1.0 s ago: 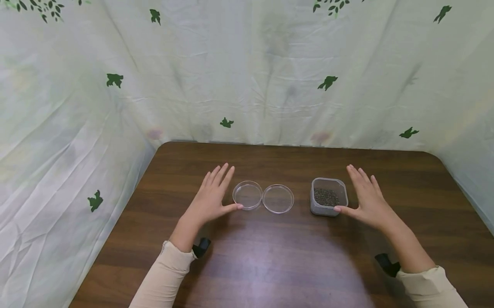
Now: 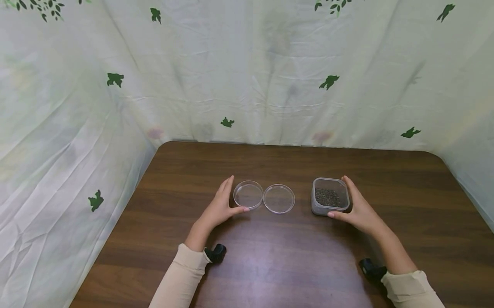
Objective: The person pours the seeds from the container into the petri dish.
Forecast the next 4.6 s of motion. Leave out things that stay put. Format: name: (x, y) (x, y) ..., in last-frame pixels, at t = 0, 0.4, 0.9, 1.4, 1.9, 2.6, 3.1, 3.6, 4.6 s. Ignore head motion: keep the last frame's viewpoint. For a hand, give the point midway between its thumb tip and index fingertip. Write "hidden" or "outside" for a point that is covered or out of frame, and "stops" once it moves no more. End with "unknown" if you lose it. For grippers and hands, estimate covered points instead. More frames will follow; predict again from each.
square plastic seed container: (330, 196) (330, 196) (330, 196) (330, 196) (331, 193) (325, 185) (313, 179) (298, 174) (280, 175)
right hand: (329, 193) (329, 194) (327, 195) (328, 195) (330, 193) (324, 185) (312, 178) (298, 174) (277, 175)

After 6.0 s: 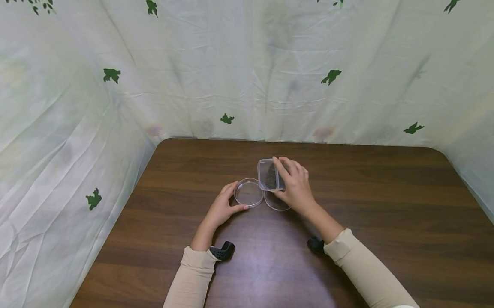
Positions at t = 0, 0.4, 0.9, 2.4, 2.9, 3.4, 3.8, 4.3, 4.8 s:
right hand: (266, 175) (263, 176) (260, 176) (254, 175) stops

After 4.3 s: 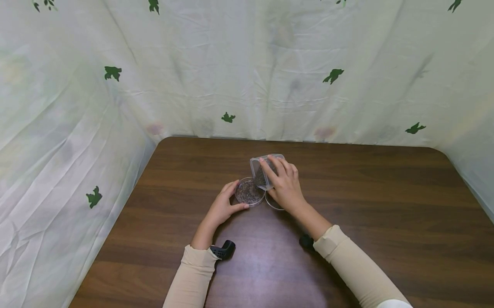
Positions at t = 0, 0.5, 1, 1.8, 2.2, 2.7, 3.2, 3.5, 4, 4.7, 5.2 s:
square plastic seed container: (266, 172) (267, 172) (267, 172) (269, 169) (274, 167) (284, 165) (297, 167) (304, 168) (320, 171) (337, 178) (338, 179)
right hand: (256, 172) (257, 172) (258, 172) (265, 169) (272, 166) (282, 165) (296, 166) (304, 168) (319, 172) (336, 177) (337, 179)

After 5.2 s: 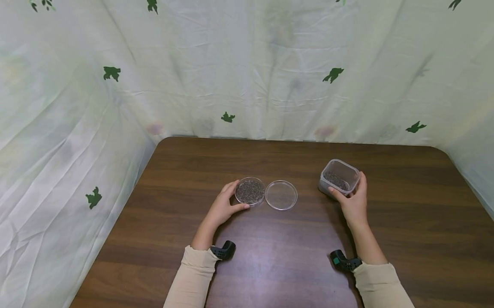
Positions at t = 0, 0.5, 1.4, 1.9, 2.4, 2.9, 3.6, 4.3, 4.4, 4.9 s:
right hand: (337, 179) (341, 179) (322, 181) (300, 188) (288, 193) (283, 194) unknown

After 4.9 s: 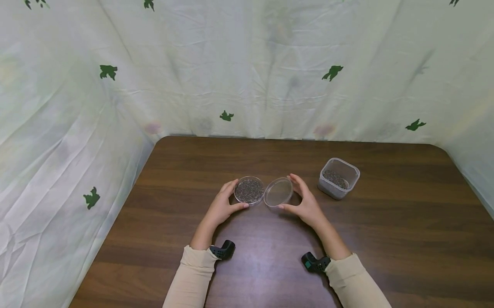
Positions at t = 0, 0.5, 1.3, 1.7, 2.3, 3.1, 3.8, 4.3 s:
clear petri dish lid: (279, 192) (275, 190) (269, 186) (265, 186) (261, 185) (255, 185) (251, 186) (249, 187)

